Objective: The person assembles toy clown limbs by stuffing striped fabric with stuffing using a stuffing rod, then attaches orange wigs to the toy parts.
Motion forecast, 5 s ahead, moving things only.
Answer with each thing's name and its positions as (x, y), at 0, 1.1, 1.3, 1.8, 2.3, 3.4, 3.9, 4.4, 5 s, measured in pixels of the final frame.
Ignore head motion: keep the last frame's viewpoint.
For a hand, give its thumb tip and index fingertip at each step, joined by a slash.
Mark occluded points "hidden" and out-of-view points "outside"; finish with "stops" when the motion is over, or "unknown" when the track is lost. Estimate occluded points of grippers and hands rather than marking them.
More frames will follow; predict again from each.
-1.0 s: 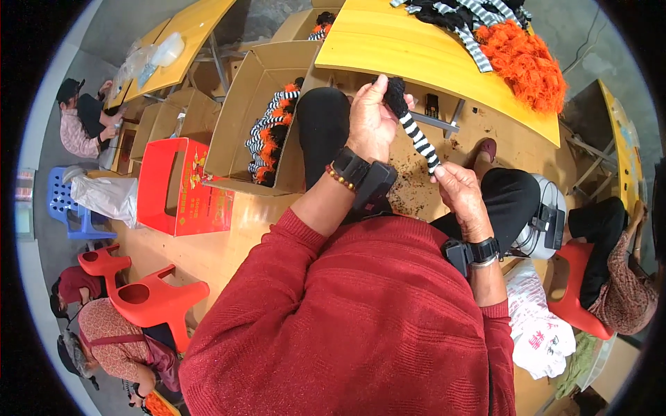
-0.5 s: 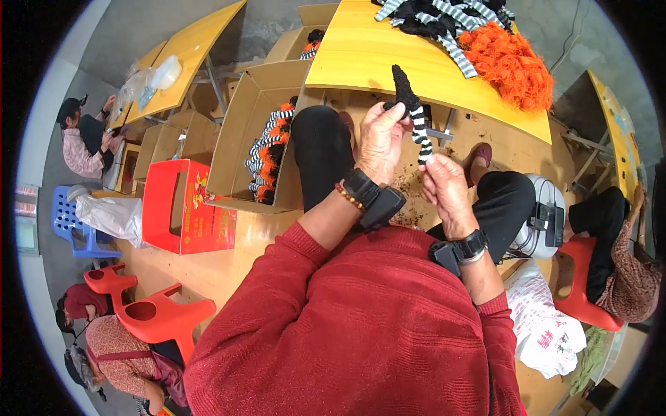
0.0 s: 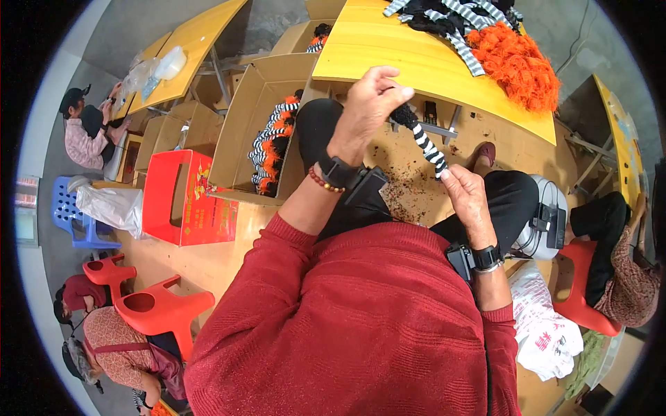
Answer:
striped fabric toy leg with black boot: (418, 132) (418, 114) (427, 115) (426, 129) (420, 126) (417, 131) (414, 127) (422, 126) (421, 133)
left hand: (409, 92)/(400, 74) (393, 68)/(404, 81) (408, 77)/(414, 90) (398, 74)/(412, 83) (394, 69)/(406, 76) (390, 77)/(401, 90) (381, 73)/(397, 83) (396, 70)/(408, 76) (394, 74)/(408, 88)
right hand: (444, 173)/(444, 183) (436, 166)/(427, 179) (436, 160)/(426, 174) (445, 171)/(439, 187) (438, 169)/(432, 183) (434, 169)/(429, 183) (439, 172)/(433, 187) (440, 167)/(434, 183) (435, 170)/(429, 185)

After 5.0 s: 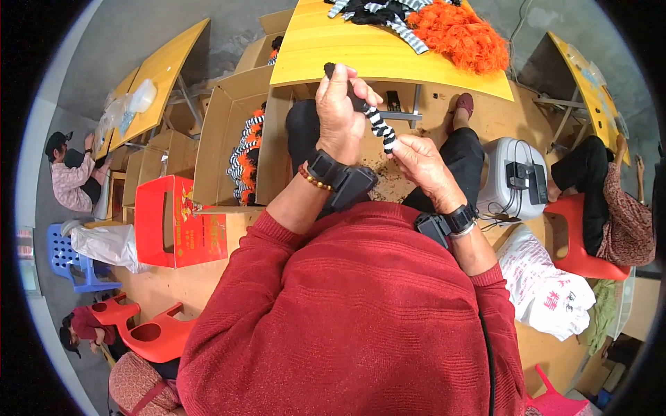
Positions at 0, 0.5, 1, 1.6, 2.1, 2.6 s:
striped fabric toy leg with black boot: (371, 113) (365, 118) (374, 115) (397, 114) (375, 100) (371, 101)
left hand: (336, 65)/(351, 75) (328, 74)/(345, 85) (342, 69)/(359, 82) (377, 98)/(374, 111) (342, 84)/(350, 97) (351, 78)/(368, 82)
right hand: (393, 144)/(391, 160) (389, 146)/(387, 162) (399, 148)/(397, 163) (418, 148)/(413, 163) (413, 141)/(411, 154) (410, 144)/(410, 158)

